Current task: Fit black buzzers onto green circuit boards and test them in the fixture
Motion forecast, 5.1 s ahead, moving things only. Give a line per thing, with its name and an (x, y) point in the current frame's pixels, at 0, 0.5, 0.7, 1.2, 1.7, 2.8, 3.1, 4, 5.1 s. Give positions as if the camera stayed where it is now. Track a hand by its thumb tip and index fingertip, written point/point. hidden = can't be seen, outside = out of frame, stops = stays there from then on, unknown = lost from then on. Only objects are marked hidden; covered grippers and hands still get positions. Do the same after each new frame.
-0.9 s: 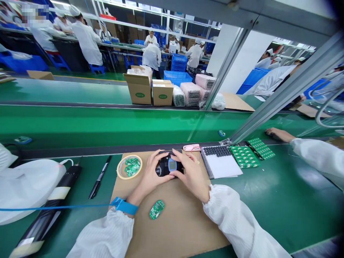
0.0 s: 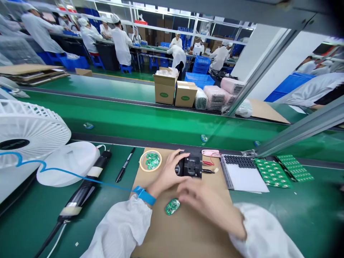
oval green circuit board with blue display: (173, 206) (156, 241) (155, 238) (200, 162) (193, 164) (195, 165) (196, 165) (194, 165) hidden
right hand: (179, 190)/(176, 184) outside/(153, 223) (151, 252)/(152, 231) (198, 169)/(199, 164) (192, 172)/(190, 164) (191, 168)/(196, 152) (190, 170)/(197, 150) (192, 170)/(189, 159) (188, 138)/(184, 133)

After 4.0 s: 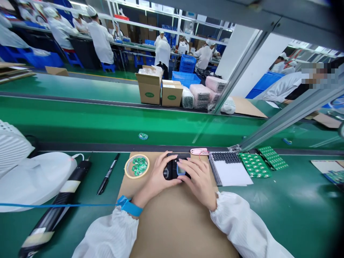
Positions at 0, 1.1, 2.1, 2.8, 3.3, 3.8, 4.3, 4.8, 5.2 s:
oval green circuit board with blue display: (181, 169) hidden (233, 136) (233, 136) (233, 136) (233, 136) (233, 136) hidden hidden
oval green circuit board with blue display: (143, 136) hidden (177, 170) (186, 168) (187, 167) (196, 159) (191, 134) (225, 130) (225, 130)
left hand: (179, 178)/(176, 157) (180, 185)/(176, 159) (178, 180)/(176, 158) (178, 175)/(176, 157) (177, 175)/(176, 157) (179, 178)/(176, 156) (175, 172)/(174, 154) (174, 170)/(173, 154) (173, 173)/(172, 156)
right hand: (181, 174)/(177, 162) (176, 139)/(172, 134) (178, 174)/(182, 156) (176, 174)/(184, 151) (177, 173)/(184, 151) (186, 162)/(190, 145) (180, 137)/(181, 134) (191, 158)/(189, 149) (190, 161)/(187, 151)

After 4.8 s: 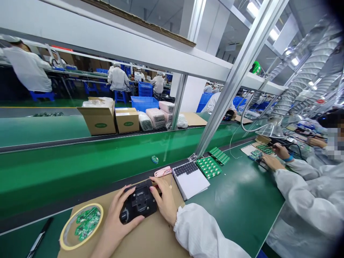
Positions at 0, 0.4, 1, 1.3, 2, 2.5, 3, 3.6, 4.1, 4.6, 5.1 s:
oval green circuit board with blue display: outside outside outside outside outside (45, 216) (96, 209) (120, 227) (113, 230) (115, 225) (129, 218)
left hand: (138, 210)/(134, 191) (137, 214)/(133, 193) (142, 224)/(134, 195) (141, 222)/(134, 195) (146, 237)/(136, 199) (86, 188)/(83, 182) (119, 195)/(115, 191) (132, 209)/(129, 196) (129, 201)/(130, 191) (132, 200)/(131, 192) (135, 197)/(132, 192)
right hand: (153, 187)/(150, 178) (152, 191)/(148, 181) (156, 190)/(154, 183) (157, 189)/(153, 185) (155, 196)/(155, 191) (155, 196)/(154, 192) (158, 196)/(157, 187) (141, 218)/(138, 203) (137, 220)/(136, 200) (138, 216)/(138, 196) (137, 214)/(140, 189)

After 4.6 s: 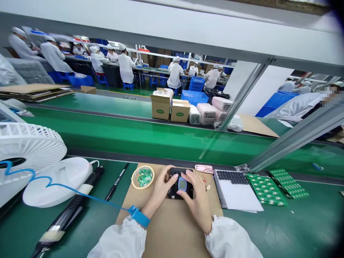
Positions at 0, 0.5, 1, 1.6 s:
oval green circuit board with blue display: (182, 184) (189, 185) (191, 184) (198, 181)
right hand: (180, 189)/(183, 174) (179, 187)/(186, 169) (180, 187)/(187, 168) (187, 181)/(189, 168)

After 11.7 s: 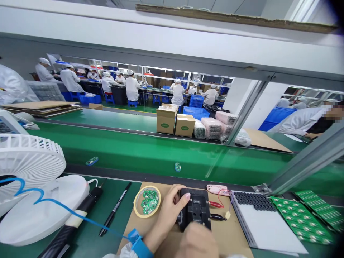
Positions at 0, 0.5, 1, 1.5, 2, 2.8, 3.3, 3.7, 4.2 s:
oval green circuit board with blue display: (177, 167) (187, 171) (199, 209) (198, 209) (200, 208) (203, 208) (203, 206) (206, 167) (207, 168)

